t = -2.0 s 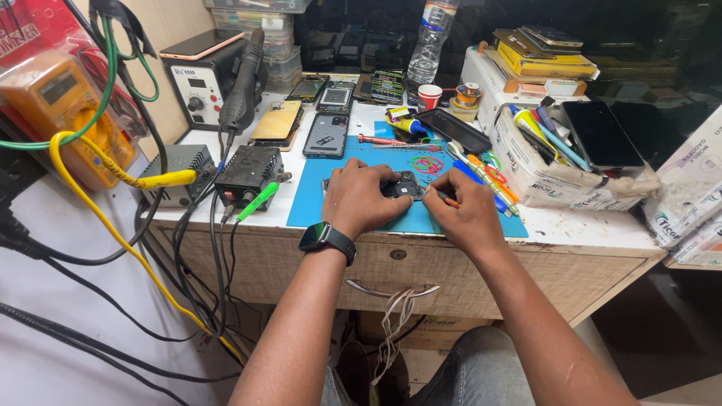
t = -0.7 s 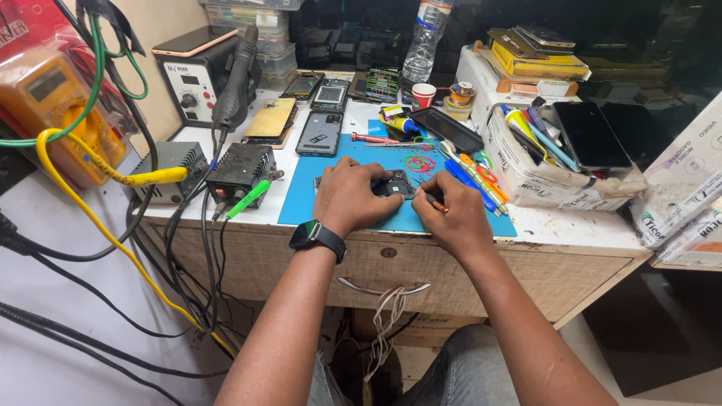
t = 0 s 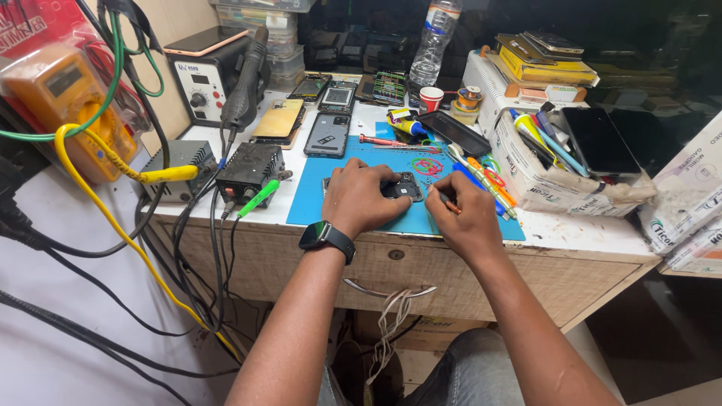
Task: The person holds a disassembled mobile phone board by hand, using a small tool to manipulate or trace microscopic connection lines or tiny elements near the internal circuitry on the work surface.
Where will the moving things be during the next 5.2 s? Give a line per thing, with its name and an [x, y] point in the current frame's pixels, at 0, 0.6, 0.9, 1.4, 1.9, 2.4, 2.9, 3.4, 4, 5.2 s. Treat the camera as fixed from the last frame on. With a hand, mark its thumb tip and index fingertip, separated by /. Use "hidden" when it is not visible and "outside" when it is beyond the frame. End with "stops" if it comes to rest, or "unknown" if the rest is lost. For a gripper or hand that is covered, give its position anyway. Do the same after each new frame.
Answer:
orange and black precision screwdriver: [447, 201] [443, 201] [446, 201] [450, 196] [447, 197] [449, 199] [446, 196] [445, 192] hidden [467, 184]
right hand: [430, 190]/[440, 190] [426, 193]/[435, 192] [429, 193]/[436, 192] [431, 190]/[438, 189] [432, 187]/[439, 187] [432, 189]/[438, 192] [429, 190]/[436, 191] [427, 183]/[435, 181] [417, 184]/[418, 173] [445, 182]/[444, 173]

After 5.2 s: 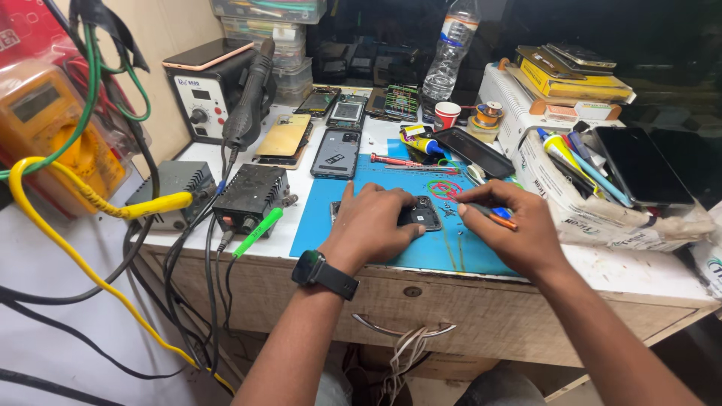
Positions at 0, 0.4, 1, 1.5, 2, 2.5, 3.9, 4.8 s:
orange and black precision screwdriver: [490, 214] [475, 214] [465, 221] [474, 217] [459, 230] [472, 218] stops
right hand: [465, 212]/[463, 202] [450, 211]/[450, 211] [444, 219]/[451, 217] [448, 211]/[450, 209] [439, 226]/[448, 221] [450, 215]/[451, 215] stops

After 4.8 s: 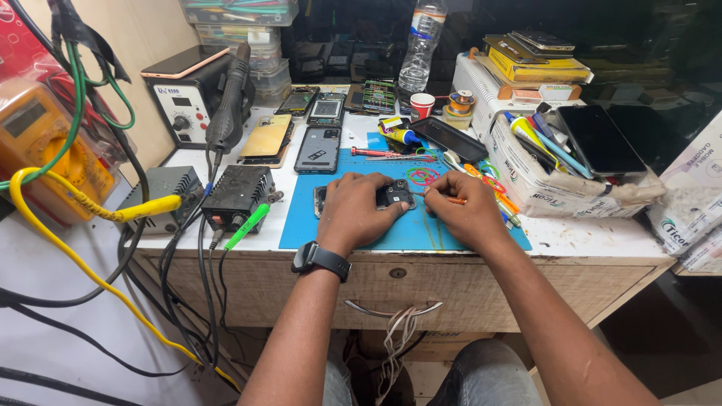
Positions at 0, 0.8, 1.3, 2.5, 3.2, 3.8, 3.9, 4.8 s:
orange and black precision screwdriver: [447, 198] [447, 198] [442, 201] [431, 201] [431, 198] [440, 188] hidden hidden
right hand: [430, 196]/[433, 201] [429, 190]/[432, 196] [423, 193]/[431, 191] [418, 193]/[427, 190] [419, 195]/[430, 192] [429, 184]/[431, 178] [424, 184]/[421, 178] [436, 183]/[448, 181]

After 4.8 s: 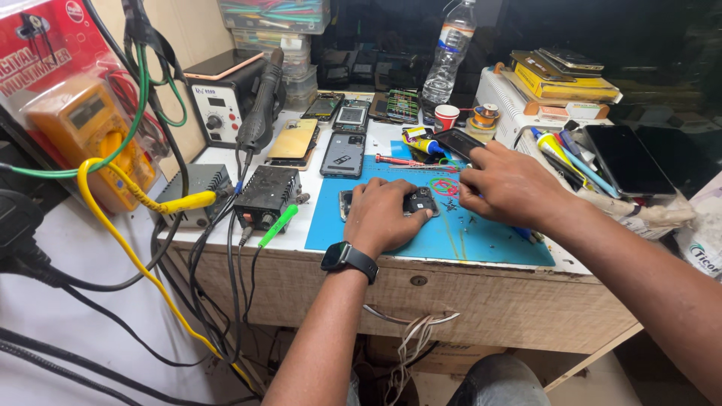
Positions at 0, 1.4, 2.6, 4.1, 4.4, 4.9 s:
right hand: [462, 193]/[474, 192] [455, 200]/[458, 202] [449, 206]/[451, 203] stops

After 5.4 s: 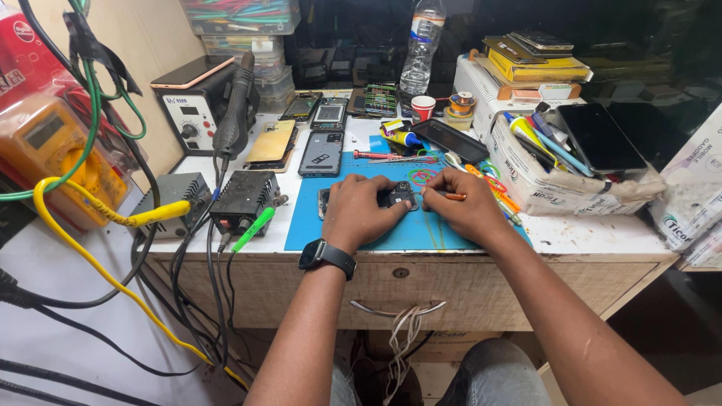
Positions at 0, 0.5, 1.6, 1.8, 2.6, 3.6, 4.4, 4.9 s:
orange and black precision screwdriver: [447, 194] [445, 198] [441, 196] [444, 195] [438, 196] [450, 170] [473, 154] [447, 191]
right hand: [426, 194]/[428, 198] [424, 196]/[428, 200] [423, 196]/[426, 196] [426, 193]/[429, 192] [421, 197]/[427, 194] [432, 179]/[434, 172] [457, 158]/[448, 161] [428, 194]/[430, 188]

